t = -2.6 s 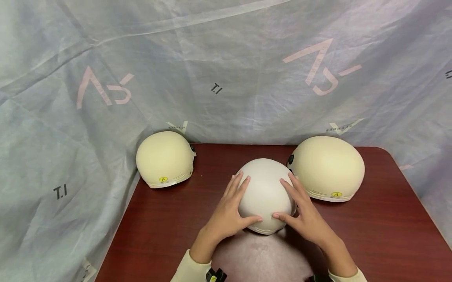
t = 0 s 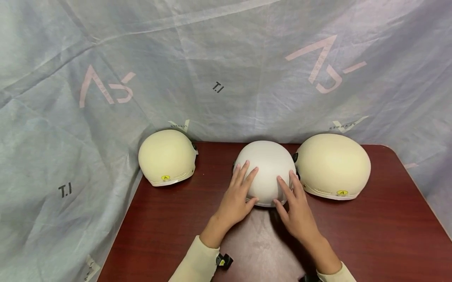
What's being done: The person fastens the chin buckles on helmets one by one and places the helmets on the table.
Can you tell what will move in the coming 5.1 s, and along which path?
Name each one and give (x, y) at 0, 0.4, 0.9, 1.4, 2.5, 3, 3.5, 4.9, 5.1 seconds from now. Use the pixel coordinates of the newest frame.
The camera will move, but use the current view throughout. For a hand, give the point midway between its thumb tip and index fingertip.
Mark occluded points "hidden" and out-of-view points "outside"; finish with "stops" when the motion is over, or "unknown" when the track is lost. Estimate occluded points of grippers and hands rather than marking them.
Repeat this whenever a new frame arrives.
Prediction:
white helmet: (265, 173) (265, 170) (265, 166) (265, 162) (278, 163) stops
left hand: (260, 185) (261, 181) (261, 177) (261, 172) (278, 173) (279, 173) (279, 173) (213, 165) (192, 160)
right hand: (280, 190) (280, 187) (280, 182) (279, 178) (293, 178) (294, 178) (295, 179) (280, 193) (278, 196)

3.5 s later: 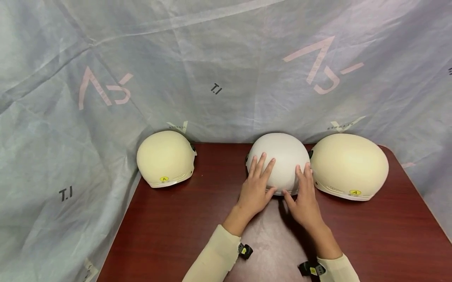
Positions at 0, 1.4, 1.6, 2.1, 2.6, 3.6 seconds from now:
left hand: (277, 174) (212, 166) (191, 161) (170, 155) (158, 136) unknown
right hand: (293, 180) (279, 194) (277, 197) stops

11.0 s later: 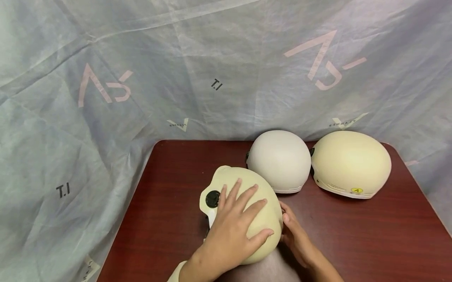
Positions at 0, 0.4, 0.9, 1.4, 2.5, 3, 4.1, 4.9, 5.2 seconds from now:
cream helmet with yellow sticker: (242, 215) (245, 215) (243, 215) (238, 211) (249, 211) (245, 207) (250, 208) stops
left hand: (271, 216) (227, 196) (228, 197) (243, 199) (273, 217) (277, 227) (236, 206) (218, 202) (221, 211)
right hand: (280, 206) (280, 207) (283, 205) (277, 210) (274, 221) (278, 224) (288, 227) (291, 216) (296, 208)

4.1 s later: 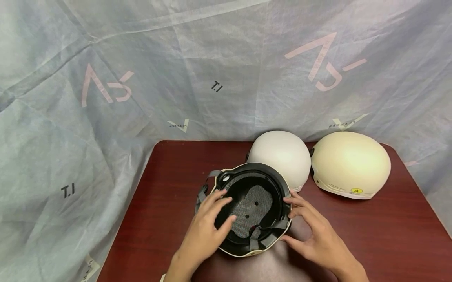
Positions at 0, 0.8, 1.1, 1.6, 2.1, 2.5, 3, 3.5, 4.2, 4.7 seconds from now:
cream helmet with yellow sticker: (251, 210) (249, 210) (250, 211) (254, 215) (254, 215) (254, 214) (253, 214) (255, 215) (257, 218) (253, 214)
left hand: (236, 208) (218, 204) (222, 213) (224, 221) (220, 218) (216, 217) (220, 209) (249, 230) (254, 240) (253, 238)
right hand: (288, 229) (291, 218) (296, 210) (298, 201) (300, 200) (300, 204) (283, 213) (267, 224) (272, 232) (262, 213)

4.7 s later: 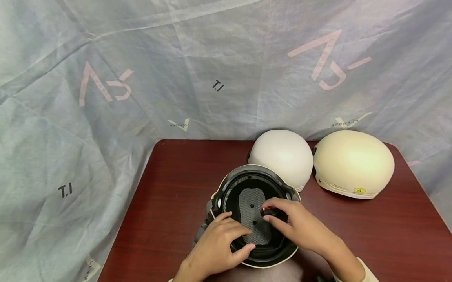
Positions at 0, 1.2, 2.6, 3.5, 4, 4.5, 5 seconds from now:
left hand: (255, 240) (202, 228) (196, 229) (173, 210) (172, 203) (178, 199) (182, 194)

